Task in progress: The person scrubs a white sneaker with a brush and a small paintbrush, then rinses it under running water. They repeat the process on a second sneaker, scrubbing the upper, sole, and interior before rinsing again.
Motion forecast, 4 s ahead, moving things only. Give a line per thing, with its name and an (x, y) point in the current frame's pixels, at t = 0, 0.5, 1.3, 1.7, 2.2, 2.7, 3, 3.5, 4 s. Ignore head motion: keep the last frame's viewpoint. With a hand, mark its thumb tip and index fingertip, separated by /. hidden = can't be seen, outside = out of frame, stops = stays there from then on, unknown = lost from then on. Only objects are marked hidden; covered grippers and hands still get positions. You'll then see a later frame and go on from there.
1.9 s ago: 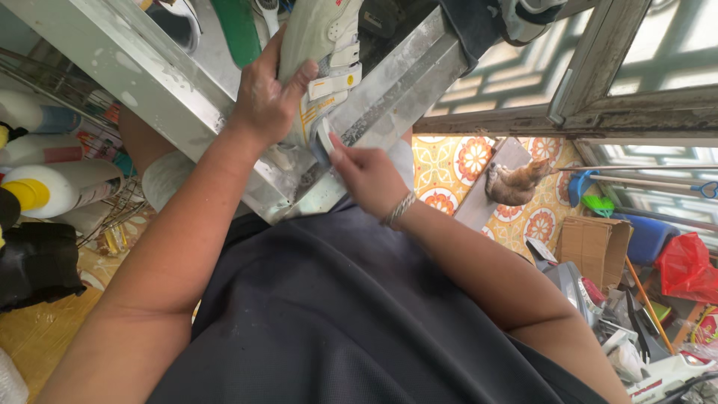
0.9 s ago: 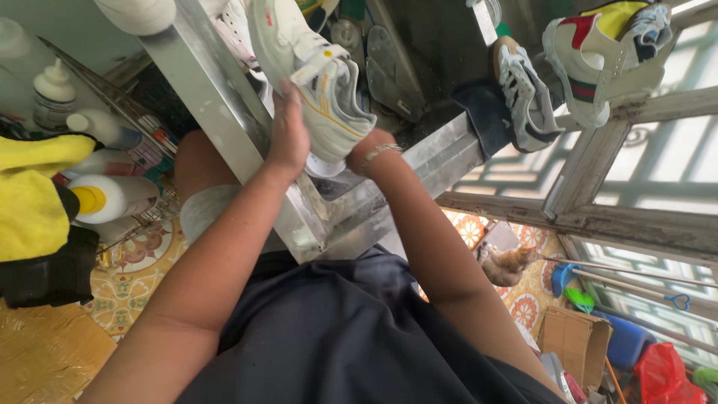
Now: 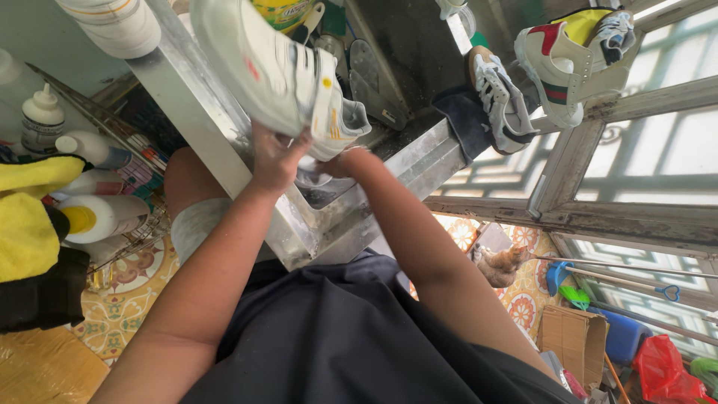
white sneaker with velcro strap and orange stripes: (286, 79) (297, 169) (321, 213) (327, 226) (336, 214) (327, 211) (330, 206) stops
white scrub brush with blue bristles: (319, 175) (421, 150) hidden hidden hidden (365, 213) (367, 208) (373, 185) (363, 195)
left hand: (308, 133)/(277, 89) (324, 179)/(299, 133) (326, 161)/(325, 180) (333, 240)/(337, 158) (339, 248)/(383, 163) (339, 237)/(363, 142) (338, 238)/(367, 147) (339, 236)/(367, 149) (341, 235)/(371, 144)
right hand: (315, 169)/(308, 146) (439, 182)/(433, 147) (360, 232)/(355, 206) (352, 241)/(354, 231) (367, 227)/(367, 201) (365, 232)/(361, 194) (366, 231)/(362, 195) (385, 202)/(374, 184) (371, 214)/(355, 195)

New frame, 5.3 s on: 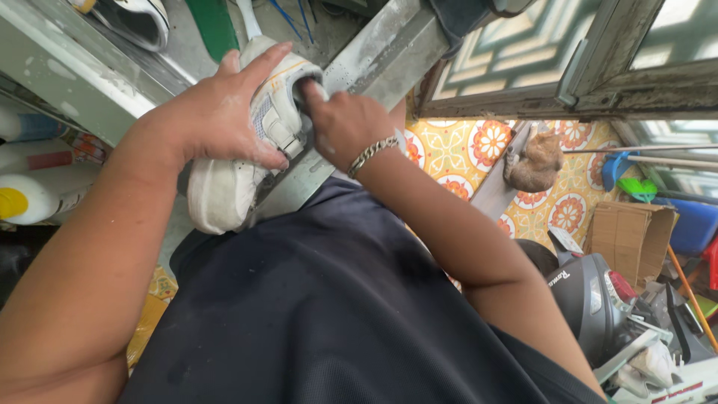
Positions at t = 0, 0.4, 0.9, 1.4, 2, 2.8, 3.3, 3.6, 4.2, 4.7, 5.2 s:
white sneaker with velcro strap and orange stripes: (254, 135) (253, 137) (250, 135) (253, 136) (248, 139) (247, 136) (235, 140) (228, 152) (217, 130) (198, 135) (265, 123)
white scrub brush with blue bristles: hidden hidden hidden (309, 96) (307, 102) (302, 92) (295, 113) (377, 90) (296, 110) (349, 78) (342, 13)
left hand: (276, 172)/(284, 45) (279, 170)/(285, 43) (280, 173)/(281, 41) (276, 174)/(283, 47) (273, 174)/(285, 48) (270, 165)/(282, 45) (251, 160)/(259, 38) (212, 194)/(211, 36) (239, 182)/(39, 35) outside/(54, 19) (122, 130)/(173, 101)
right hand: (327, 127)/(310, 80) (323, 126)/(310, 81) (317, 143)/(303, 106) (330, 122)/(308, 86) (327, 124)/(312, 92) (328, 125)/(299, 94) (324, 136)/(304, 110) (383, 121)/(380, 96) (283, 175)/(276, 130) (313, 185)/(323, 75) (365, 121)/(331, 18)

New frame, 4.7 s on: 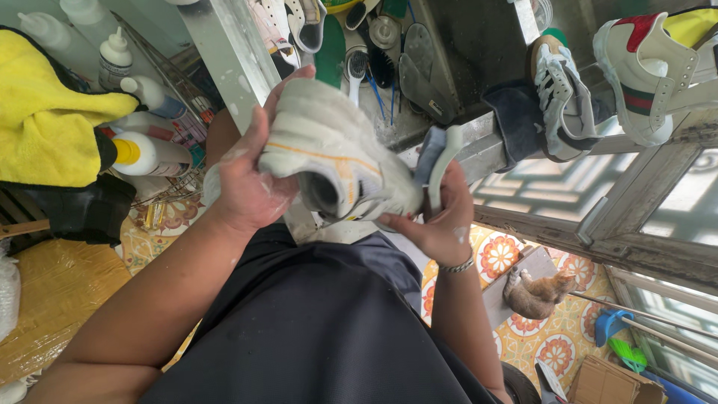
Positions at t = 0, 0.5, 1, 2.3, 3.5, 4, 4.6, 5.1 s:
white sneaker with velcro strap and orange stripes: (337, 155) (370, 166) (357, 191) (412, 139) (398, 138) (404, 136) (415, 139) (364, 18)
white scrub brush with blue bristles: (438, 160) (444, 123) (389, 98) (409, 172) (407, 166) (396, 175) (430, 117) (459, 67)
left hand: (253, 103)/(308, 70) (303, 134)/(328, 130) (336, 190)/(357, 181) (381, 137)/(389, 125) (379, 134)/(390, 126) (376, 140)/(389, 130) (384, 149)/(393, 134) (331, 40)/(349, 28)
right hand: (381, 220)/(421, 153) (432, 192)/(434, 123) (413, 154)/(400, 85) (402, 200)/(404, 173) (421, 180)/(422, 169) (401, 193)/(396, 177) (406, 188)/(404, 177) (453, 100)/(466, 71)

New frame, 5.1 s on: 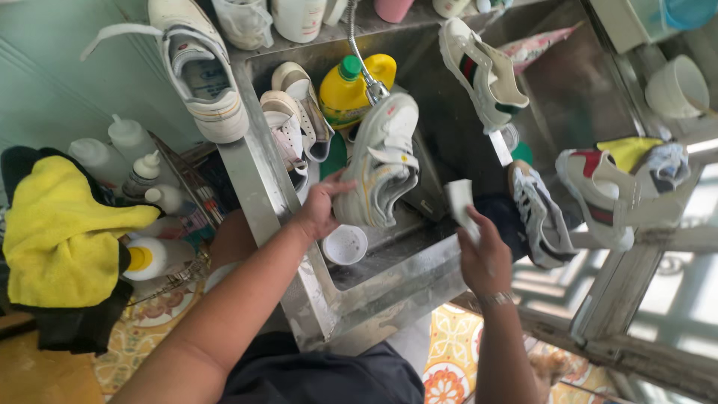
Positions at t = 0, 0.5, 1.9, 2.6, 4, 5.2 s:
white sneaker with velcro strap and orange stripes: (379, 163) (352, 136) (370, 131) (371, 140) stops
clear measuring cup holding shoelaces: (243, 20) (243, 20) (463, 194) (441, 173) (422, 185) (407, 196)
left hand: (351, 181)/(365, 167) (322, 124)/(349, 129) (338, 132)/(353, 118) (345, 140)/(357, 123) (337, 140)/(347, 119) (338, 137)/(349, 120)
right hand: (458, 232)/(468, 209) (391, 63)/(398, 39) (465, 226)/(501, 227) (436, 201)/(478, 203) (419, 222)/(449, 185) (406, 239)/(432, 180)

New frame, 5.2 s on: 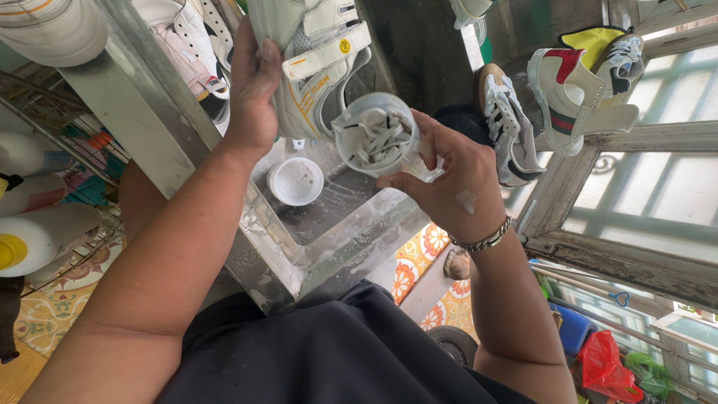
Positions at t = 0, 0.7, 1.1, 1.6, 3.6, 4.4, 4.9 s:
white sneaker with velcro strap and orange stripes: (314, 54) (323, 64) (326, 67) (327, 68) (296, 15) (260, 3) (261, 18)
clear measuring cup holding shoelaces: (378, 136) (399, 109) (395, 100) (380, 127) outside stops
left hand: (267, 46)/(277, 12) (285, 46)/(330, 50) (293, 53)/(326, 43) (289, 50)/(316, 38) (252, 29)/(271, 17) (207, 22)/outside (200, 21)/outside
right hand: (379, 188)/(407, 109) (403, 158)/(462, 154) (395, 153)/(460, 149) (388, 179)/(424, 120) unknown

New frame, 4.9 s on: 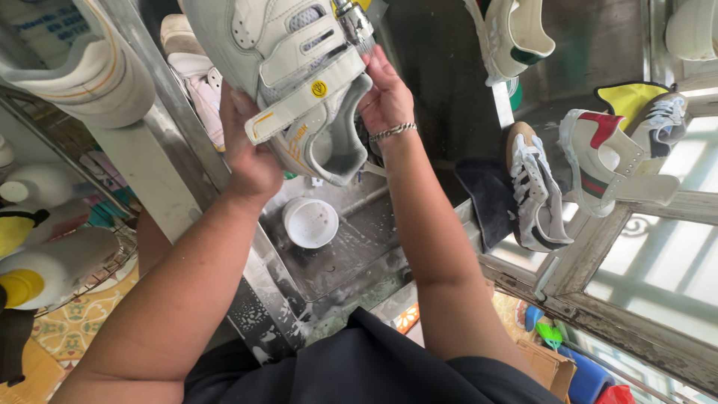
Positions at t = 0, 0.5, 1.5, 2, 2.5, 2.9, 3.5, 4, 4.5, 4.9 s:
white sneaker with velcro strap and orange stripes: (294, 84) (305, 83) (296, 54) (328, 72) (299, 69) (286, 83) (299, 92) (308, 92) (279, 63) (271, 61)
pair of thin blue paintbrushes: hidden hidden hidden hidden hidden hidden hidden hidden (364, 131) (365, 114)
left hand: (232, 92)/(264, 60) (244, 97)/(268, 61) (250, 88)/(266, 52) (282, 94)/(305, 75) (248, 75)/(317, 84) (230, 75)/(284, 68) (240, 81)/(274, 60) (249, 84)/(282, 61) (211, 57)/(256, 37) (209, 63)/(250, 39)
right hand: (379, 60)/(375, 44) (342, 182)/(336, 161) (427, 61)/(397, 104) (308, 200)/(347, 191) (327, 198)/(365, 153) (360, 167)/(367, 158) (353, 110)/(350, 101) (323, 154)/(326, 151) (365, 160)/(363, 157) (373, 141)/(370, 132)

